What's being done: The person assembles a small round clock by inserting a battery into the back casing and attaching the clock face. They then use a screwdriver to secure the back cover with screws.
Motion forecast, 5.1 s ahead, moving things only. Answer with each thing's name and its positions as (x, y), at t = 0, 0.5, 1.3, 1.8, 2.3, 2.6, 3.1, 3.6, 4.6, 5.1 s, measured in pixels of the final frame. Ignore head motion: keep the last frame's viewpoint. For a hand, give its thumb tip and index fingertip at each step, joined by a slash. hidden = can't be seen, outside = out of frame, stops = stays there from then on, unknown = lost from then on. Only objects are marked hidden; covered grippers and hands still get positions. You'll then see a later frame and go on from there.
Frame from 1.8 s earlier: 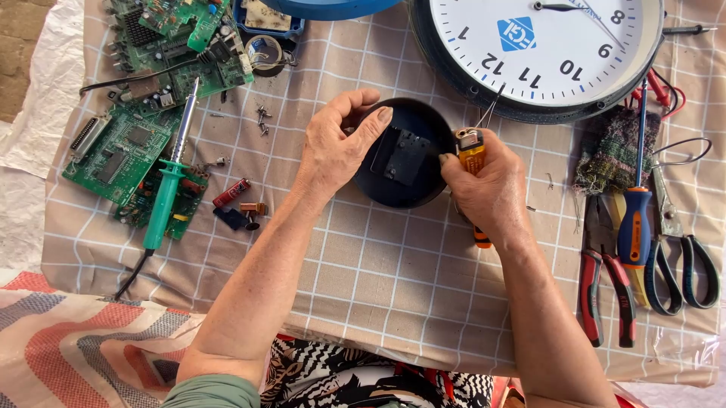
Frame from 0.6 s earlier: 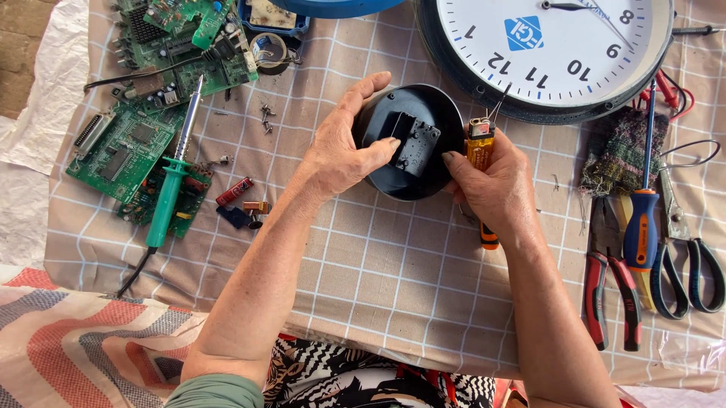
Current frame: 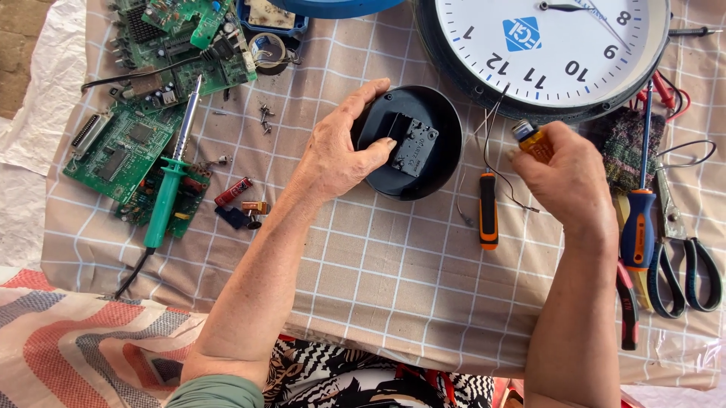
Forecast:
small round black clock: (406, 143) (407, 145) (401, 142) (403, 142) (405, 143) (409, 139) (425, 126) (439, 125) (431, 138) (383, 90)
orange lighter: (534, 143) (511, 144) (526, 156) stops
left hand: (386, 145)/(385, 84) (388, 146)/(388, 86) (384, 139)/(377, 85) (387, 138)/(374, 90) (387, 134)/(374, 90) (410, 123)/(382, 89) (395, 108)/(386, 84) (392, 111)/(391, 86) (398, 128)/(398, 122) (346, 81)/(355, 80)
right hand: (513, 151)/(531, 160) (512, 154)/(516, 146) (376, 207)/(403, 149) (380, 200)/(394, 146) (389, 196)/(397, 146) (402, 197)/(402, 142) (425, 181)/(441, 128) (467, 161)/(463, 118) (464, 164)/(452, 129) (503, 117)/(510, 107)

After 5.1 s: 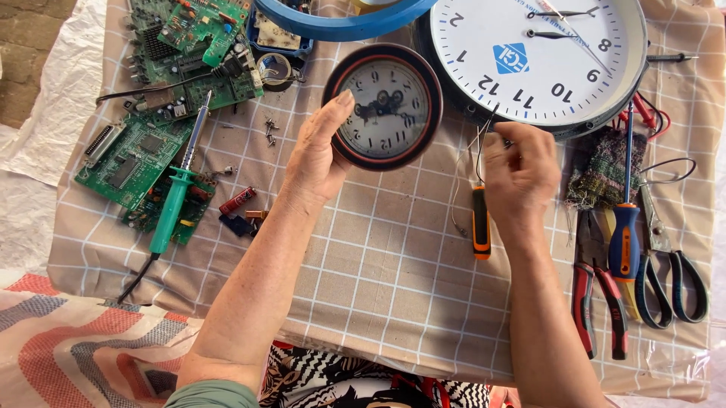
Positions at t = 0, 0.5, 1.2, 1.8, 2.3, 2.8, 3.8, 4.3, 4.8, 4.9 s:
small round black clock: (382, 108) (378, 109) (390, 116) (392, 119) (395, 123) (399, 125) (404, 129) (432, 165) (405, 158) (407, 159)
thin dark wire: (478, 159) (469, 146) (545, 180) (585, 192) (558, 198) (549, 219) stops
left hand: (348, 99)/(356, 98) (349, 99)/(357, 99) (360, 108)/(357, 106) (361, 112)/(363, 108) (366, 112)/(367, 114) (369, 119)/(372, 110) (374, 121)/(381, 113) (401, 182)/(405, 150) (356, 97)/(370, 107) (378, 112)/(377, 115)
right hand: (495, 133)/(500, 124) (457, 152)/(462, 139) (556, 137)/(557, 126) (621, 181)/(610, 168) (557, 168)/(550, 162) (583, 137)/(579, 157) (523, 136)/(525, 135) (466, 207)/(468, 154) (433, 187)/(430, 161) (431, 195)/(424, 166)

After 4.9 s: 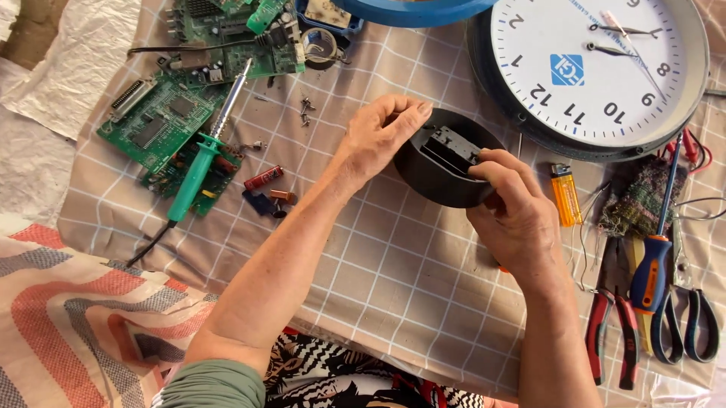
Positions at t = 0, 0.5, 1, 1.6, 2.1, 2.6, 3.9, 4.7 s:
small round black clock: (449, 158) (452, 164) (449, 201) stops
left hand: (431, 105)/(425, 108) (423, 138)/(434, 117) (428, 129)/(431, 124) (280, 59)/(291, 55) (297, 106)/(298, 98) (295, 106)/(296, 98) (296, 100)/(303, 99) (318, 137)/(329, 130)
right hand: (472, 198)/(472, 167) (468, 223)/(467, 190) (541, 145)/(541, 153) (542, 143)/(540, 153) (531, 148)/(534, 152) (532, 148)/(535, 153) (531, 147)/(535, 153) (531, 152)/(534, 159)

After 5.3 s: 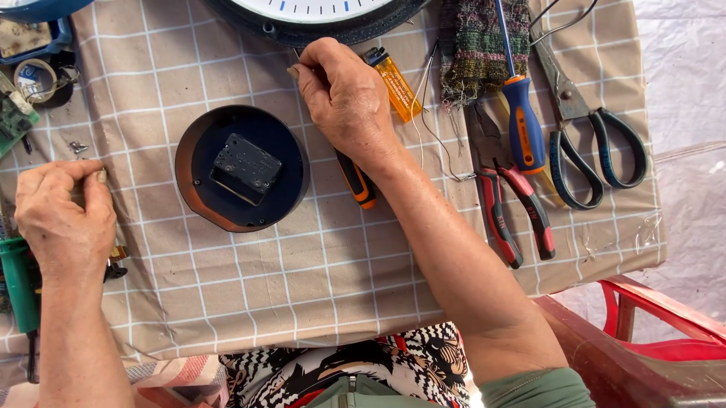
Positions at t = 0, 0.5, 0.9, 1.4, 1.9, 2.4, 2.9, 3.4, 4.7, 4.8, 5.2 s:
left hand: (91, 178)/(96, 168) (84, 179)/(89, 161) (72, 172)/(71, 166) (72, 148)/(79, 133) (88, 143)/(88, 136) (78, 169)/(80, 159) (89, 165)/(86, 158) (86, 182)/(93, 179) (75, 164)/(72, 155) (76, 156)/(80, 146) (96, 153)/(87, 151)
right hand: (297, 70)/(305, 74) (295, 68)/(299, 68) (310, 65)/(310, 59) (310, 57)/(315, 57) (308, 60)/(314, 60) (310, 59)/(316, 60) stops

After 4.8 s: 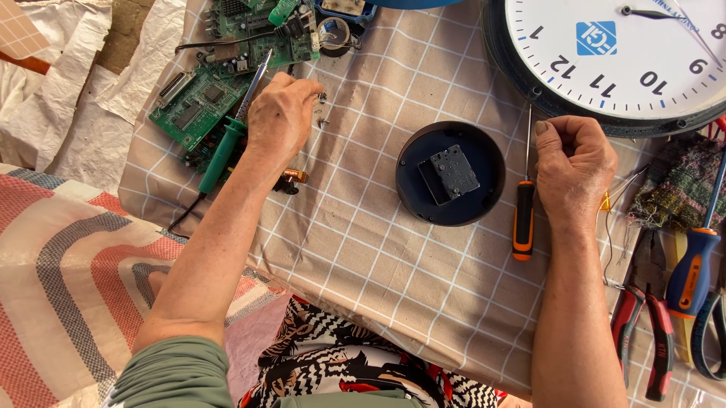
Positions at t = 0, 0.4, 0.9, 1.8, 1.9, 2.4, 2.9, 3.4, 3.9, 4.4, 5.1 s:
small metal screw: hidden hidden (327, 98) (352, 105) (328, 104) (321, 99) (329, 96) (335, 97) (432, 96) (434, 97) (363, 65)
left hand: (313, 93)/(319, 88) (320, 98)/(315, 93) (317, 99)/(319, 97) (339, 108)/(342, 108) (319, 106)/(319, 108) (313, 104)/(316, 101) (321, 95)/(323, 95) (327, 99)/(330, 102) (421, 94)/(429, 97) (427, 98)/(429, 95) (354, 64)/(357, 72)
right hand: (542, 124)/(547, 127) (543, 125)/(547, 128) (544, 125)/(548, 127) (543, 121)/(547, 125) (542, 122)/(546, 126) (543, 122)/(547, 127) (544, 124)/(548, 127) (544, 124)/(548, 128) (543, 126)/(547, 129) (543, 127)/(548, 128) (500, 143)/(503, 139)

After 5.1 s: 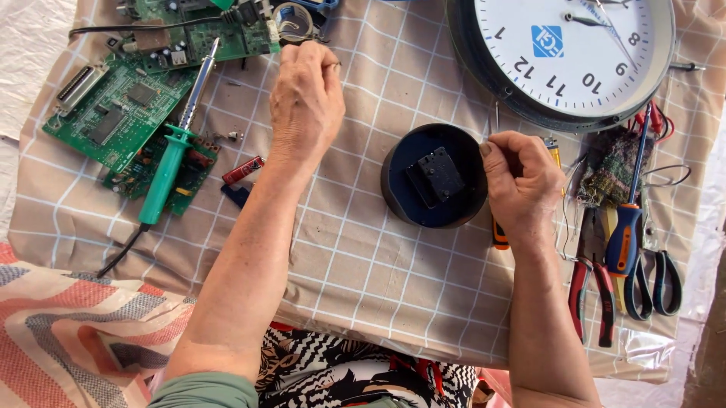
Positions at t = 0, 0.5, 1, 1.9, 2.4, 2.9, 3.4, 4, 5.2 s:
small metal screw: (338, 63) (313, 62) (303, 76) hidden hidden hidden hidden hidden hidden
left hand: (329, 62)/(331, 71) (307, 65)/(309, 66) (287, 79)/(292, 83) (285, 108)/(291, 105) (290, 101)/(287, 100) (284, 81)/(289, 86) (236, 27)/(237, 22) (219, 181)/(219, 181) (228, 210)/(229, 208)
right hand: (487, 145)/(490, 142) (494, 140)/(495, 139) (493, 140)/(495, 138) (490, 139)/(492, 136) (489, 139)/(491, 138) (505, 137)/(505, 136) (513, 128)/(516, 128) (512, 128)/(514, 126) (526, 148)/(532, 147)

